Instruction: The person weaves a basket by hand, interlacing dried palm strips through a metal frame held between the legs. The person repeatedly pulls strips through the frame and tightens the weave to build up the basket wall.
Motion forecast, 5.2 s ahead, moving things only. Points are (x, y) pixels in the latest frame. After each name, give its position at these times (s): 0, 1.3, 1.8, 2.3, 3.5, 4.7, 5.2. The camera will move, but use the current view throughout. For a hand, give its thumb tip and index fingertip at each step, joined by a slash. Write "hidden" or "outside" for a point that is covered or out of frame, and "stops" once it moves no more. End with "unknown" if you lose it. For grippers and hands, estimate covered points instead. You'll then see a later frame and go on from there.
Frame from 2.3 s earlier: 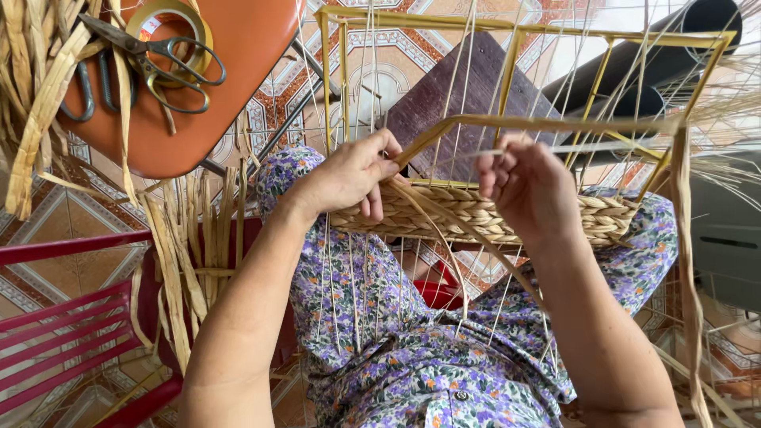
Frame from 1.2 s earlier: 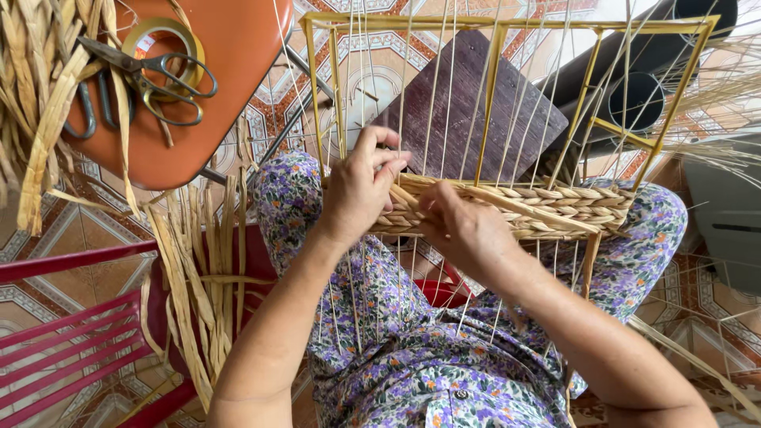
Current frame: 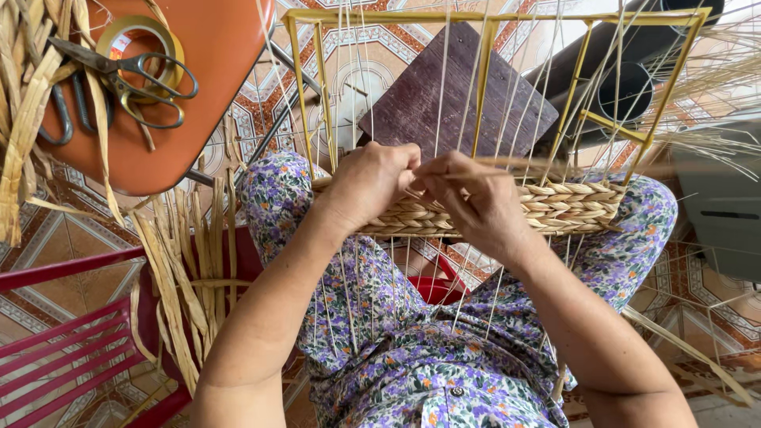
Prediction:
long dried palm strip: (523, 267) (583, 145) (554, 13) (584, 224) (525, 229) (551, 267) (549, 295)
short dried palm strip: (493, 169) (464, 196) (478, 215) (486, 230) (467, 143) (486, 179) (500, 197)
left hand: (417, 171)/(415, 168) (433, 172)/(425, 170) (421, 162)/(421, 160) (439, 176)/(448, 171) (446, 175)/(437, 168) (457, 170)/(461, 167) (458, 165)/(444, 146)
right hand: (433, 173)/(426, 170) (469, 195)/(463, 183) (520, 133)/(516, 136) (505, 205)/(513, 187) (539, 128)/(478, 146) (478, 193)/(495, 181) (486, 231)/(504, 218)

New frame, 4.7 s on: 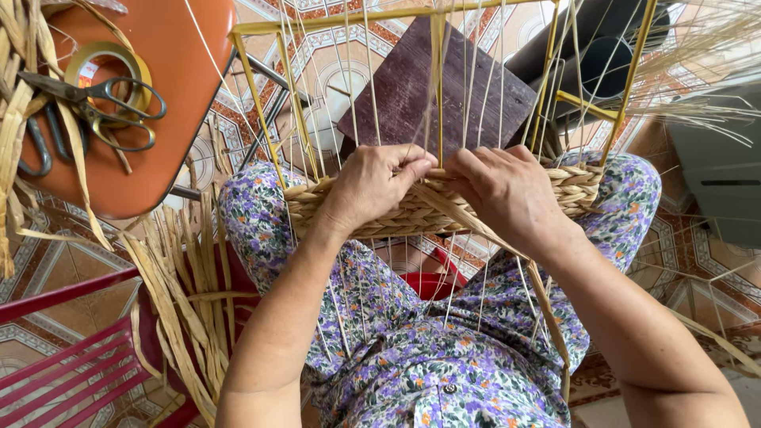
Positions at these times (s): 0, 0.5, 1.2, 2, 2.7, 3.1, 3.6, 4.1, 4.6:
long dried palm strip: (523, 256) (526, 284) (565, 90) (463, 56) (597, 120) (636, 151) (693, 190) (669, 199) (629, 254)
short dried palm strip: (458, 175) (472, 191) (472, 191) (472, 191) (472, 191) (476, 201) (483, 219) (476, 164) (460, 144)
left hand: (427, 169)/(432, 166) (424, 165)/(411, 148) (443, 185)/(431, 182) (424, 159)/(431, 155) (397, 146)/(396, 131) (431, 195)/(445, 181) (442, 200)/(458, 184) (449, 183)/(454, 174) (458, 173)/(458, 171)
right hand: (448, 190)/(463, 177) (461, 226)/(477, 211) (460, 137)/(469, 108) (477, 146)/(464, 132) (595, 186)/(595, 183) (650, 221)/(631, 209) (552, 245)/(543, 220) (479, 178)/(472, 158) (475, 173)/(474, 160)

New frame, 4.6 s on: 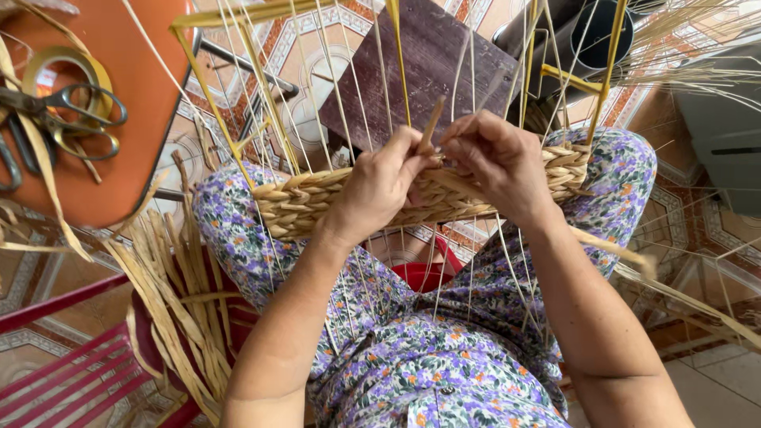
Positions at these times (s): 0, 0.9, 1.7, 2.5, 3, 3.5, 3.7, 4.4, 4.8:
long dried palm strip: (577, 234) (491, 216) (442, 205) (442, 205) (442, 205) (549, 229) (555, 229) (548, 245) (527, 224)
long flat golden palm strip: hidden hidden (144, 288) (274, 232) (608, 242) (653, 199) (671, 182) (660, 195) (666, 200)
left hand: (427, 157)/(426, 154) (445, 155)/(451, 150) (144, 291)/(125, 300) (256, 296)/(283, 290) (428, 244)/(436, 233) (446, 163)/(440, 152) (441, 164)/(435, 157) (433, 178)/(432, 171) (446, 153)/(441, 142)
right hand: (440, 156)/(438, 143) (449, 179)/(472, 161) (624, 152)/(618, 153) (463, 232)/(449, 199) outside (744, 148)/(750, 140) (500, 173)/(505, 162) (437, 173)/(454, 159) (492, 208)/(496, 201)

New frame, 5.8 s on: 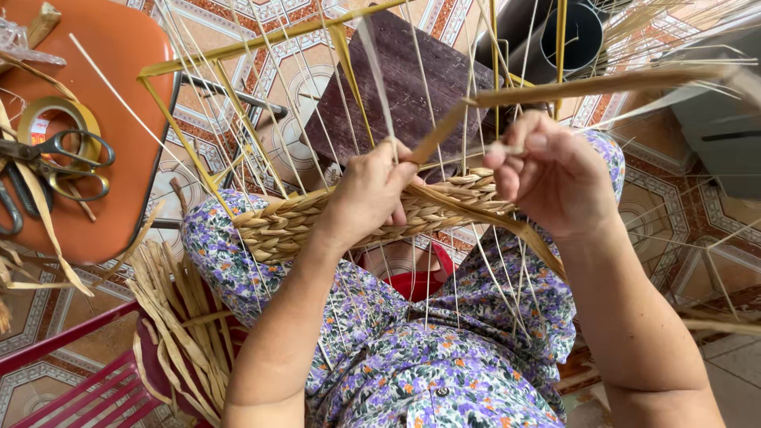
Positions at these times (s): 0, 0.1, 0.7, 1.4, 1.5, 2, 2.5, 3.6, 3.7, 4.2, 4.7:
long dried palm strip: (517, 228) (519, 236) (501, 250) (537, 178) (525, 131) (552, 178) (511, 224) (520, 184) (524, 168) (493, 185) (529, 227)
long flat golden palm strip: (594, 86) (594, 117) (640, 214) (638, 195) (645, 156) (625, 229) (645, 165) (675, 194) (698, 149) (593, 78) (578, 80)
left hand: (411, 165)/(411, 167) (421, 169)/(417, 173) (397, 160)/(399, 149) (437, 168)/(432, 168) (426, 157)/(424, 161) (430, 174)/(431, 173) (447, 176)/(448, 172) (442, 158)/(442, 158) (466, 170)/(462, 157) (442, 167)/(443, 165) (460, 164)/(455, 170)
right hand: (535, 130)/(517, 139) (537, 148)/(511, 148) (502, 175)/(517, 157) (468, 176)/(458, 154) (451, 191)/(446, 170) (527, 121)/(520, 126) (471, 185)/(471, 148) (520, 194)/(512, 176) (534, 166)/(523, 153) (478, 135)/(472, 128) (622, 101)/(618, 58)

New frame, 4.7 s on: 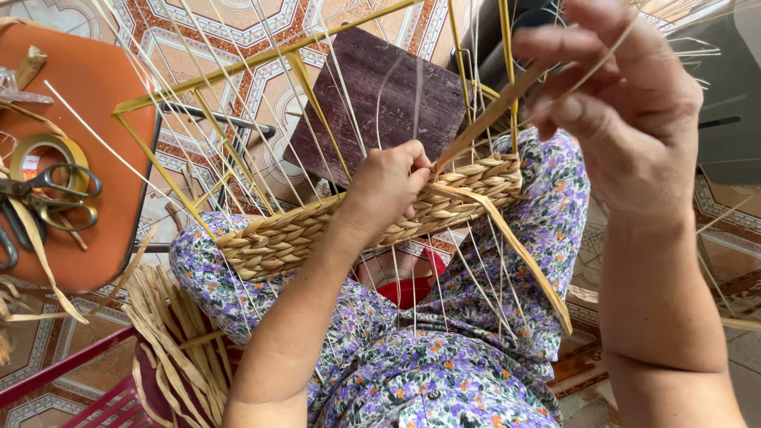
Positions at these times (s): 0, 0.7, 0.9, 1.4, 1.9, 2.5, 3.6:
long dried palm strip: (502, 226) (505, 230) (506, 233) (505, 233) (594, 160) (544, 69) (539, 204)
long flat golden palm strip: (523, 83) (588, 130) (632, 172) (599, 153) (661, 119) (654, 162) (656, 117)
left hand: (429, 169)/(426, 176) (446, 161)/(449, 158) (437, 166)/(442, 172) (439, 182)/(431, 168) (458, 171)/(451, 169) (436, 174)/(440, 160) (462, 173)/(469, 163)
right hand: (555, 100)/(546, 61) (569, 122)/(577, 97) (507, 178)/(517, 158) (606, 125)/(601, 132) (533, 157)/(536, 146) (469, 147)/(463, 134) (522, 164)/(524, 142)

